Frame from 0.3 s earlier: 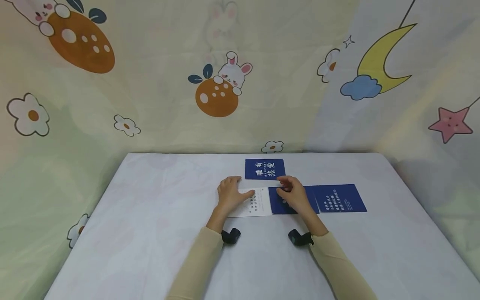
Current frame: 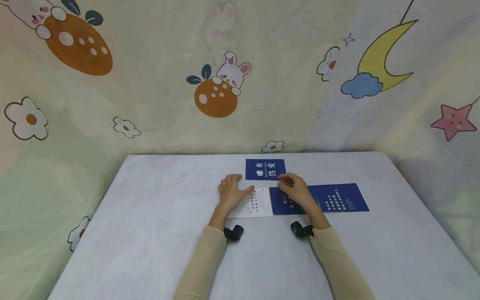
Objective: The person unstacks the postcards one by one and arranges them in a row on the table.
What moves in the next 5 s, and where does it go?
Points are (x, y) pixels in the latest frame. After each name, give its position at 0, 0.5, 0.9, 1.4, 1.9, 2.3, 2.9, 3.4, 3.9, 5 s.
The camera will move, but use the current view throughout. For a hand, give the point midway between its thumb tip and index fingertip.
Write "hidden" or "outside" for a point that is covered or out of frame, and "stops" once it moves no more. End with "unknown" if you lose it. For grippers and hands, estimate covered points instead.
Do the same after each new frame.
blue postcard with four large white characters: (265, 169) (265, 169) (265, 169) (265, 168) (265, 168) (265, 168) (263, 166) (259, 170) (250, 175) (227, 188)
left hand: (249, 183) (247, 180) (248, 180) (248, 181) (246, 179) (245, 175) (243, 173) (239, 178) (230, 185) (206, 201)
right hand: (281, 181) (289, 177) (289, 179) (288, 178) (290, 175) (289, 174) (288, 175) (284, 178) (275, 184) (253, 194)

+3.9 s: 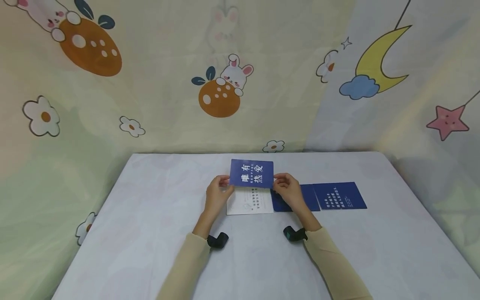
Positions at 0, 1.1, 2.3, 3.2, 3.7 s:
blue postcard with four large white characters: (251, 173) (229, 186) (208, 197) (203, 201) (203, 202)
left hand: (233, 183) (209, 198) (188, 209) (183, 214) (182, 215)
right hand: (276, 182) (255, 192) (232, 204) (228, 207) (228, 207)

